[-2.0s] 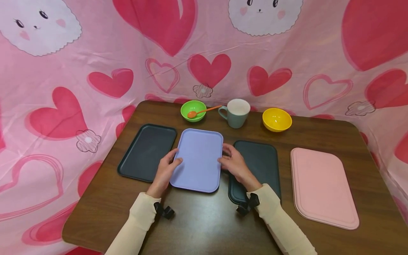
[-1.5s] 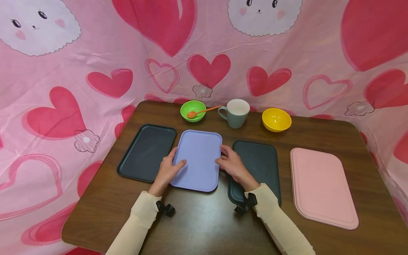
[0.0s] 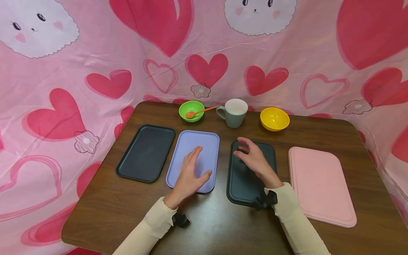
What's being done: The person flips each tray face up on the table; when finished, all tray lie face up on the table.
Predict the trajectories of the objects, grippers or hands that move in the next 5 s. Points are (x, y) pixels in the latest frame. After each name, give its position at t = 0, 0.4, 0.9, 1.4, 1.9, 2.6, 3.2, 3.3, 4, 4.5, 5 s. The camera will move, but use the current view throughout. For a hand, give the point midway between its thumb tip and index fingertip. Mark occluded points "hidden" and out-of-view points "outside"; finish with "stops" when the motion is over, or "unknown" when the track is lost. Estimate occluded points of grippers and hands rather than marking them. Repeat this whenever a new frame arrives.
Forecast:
dark green plastic tray: (252, 174) (252, 174) (252, 174) (252, 174) (252, 174) (253, 173) (252, 173) (252, 172) (251, 168) (251, 166) (253, 165)
left hand: (206, 160) (227, 177) (237, 190) (237, 191) (237, 192) (238, 191) (237, 187) (237, 186) (236, 181) (241, 182) (249, 185)
right hand: (237, 146) (251, 144) (267, 141) (274, 142) (271, 144) (266, 147) (264, 147) (264, 147) (263, 144) stops

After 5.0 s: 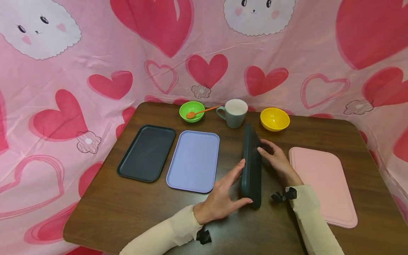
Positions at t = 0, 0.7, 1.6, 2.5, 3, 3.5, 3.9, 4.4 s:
dark green plastic tray: (252, 165) (256, 163) (265, 162) (259, 166) stops
left hand: (248, 185) (258, 186) (275, 192) (269, 190) (244, 165) (242, 165) (239, 162) (236, 162)
right hand: (262, 144) (266, 138) (268, 139) (278, 145) (280, 145) (287, 143) (289, 145) (288, 151)

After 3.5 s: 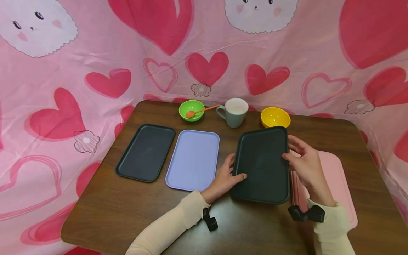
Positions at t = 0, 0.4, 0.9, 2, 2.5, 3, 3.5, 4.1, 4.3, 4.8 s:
dark green plastic tray: (261, 166) (261, 166) (262, 168) (253, 168) stops
left hand: (242, 165) (239, 162) (237, 162) (235, 162) (236, 162) (237, 163) (239, 163) (249, 167) (260, 174) (287, 188)
right hand: (288, 144) (290, 146) (289, 152) (277, 154) (277, 155) (277, 156) (277, 157) (290, 154) (302, 153) (327, 153)

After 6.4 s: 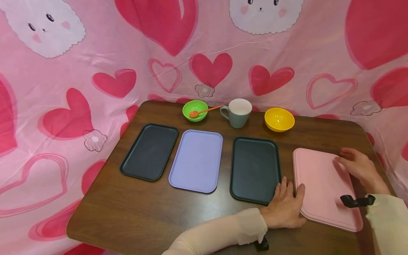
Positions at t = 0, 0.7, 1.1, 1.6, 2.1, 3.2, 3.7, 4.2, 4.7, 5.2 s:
left hand: (308, 205) (309, 204) (310, 205) (314, 211) (314, 212) (323, 199) (328, 199) (332, 199) (335, 199) (344, 204)
right hand: (344, 154) (342, 155) (341, 156) (340, 159) (339, 159) (337, 159) unknown

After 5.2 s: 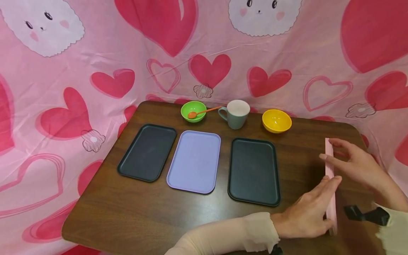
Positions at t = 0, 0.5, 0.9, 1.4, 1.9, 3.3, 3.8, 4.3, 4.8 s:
left hand: (342, 203) (346, 205) (351, 209) (334, 206) (330, 208) (315, 189) (311, 183) (310, 180) (315, 182)
right hand: (328, 148) (327, 153) (335, 151) (344, 150) (352, 151) (369, 159) (370, 161) (366, 162) (360, 162)

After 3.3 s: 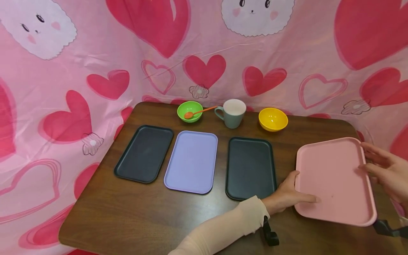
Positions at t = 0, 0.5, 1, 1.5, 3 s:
left hand: (312, 186) (308, 180) (307, 178) (311, 179) unknown
right hand: (364, 155) (365, 158) (361, 158) (356, 159) unknown

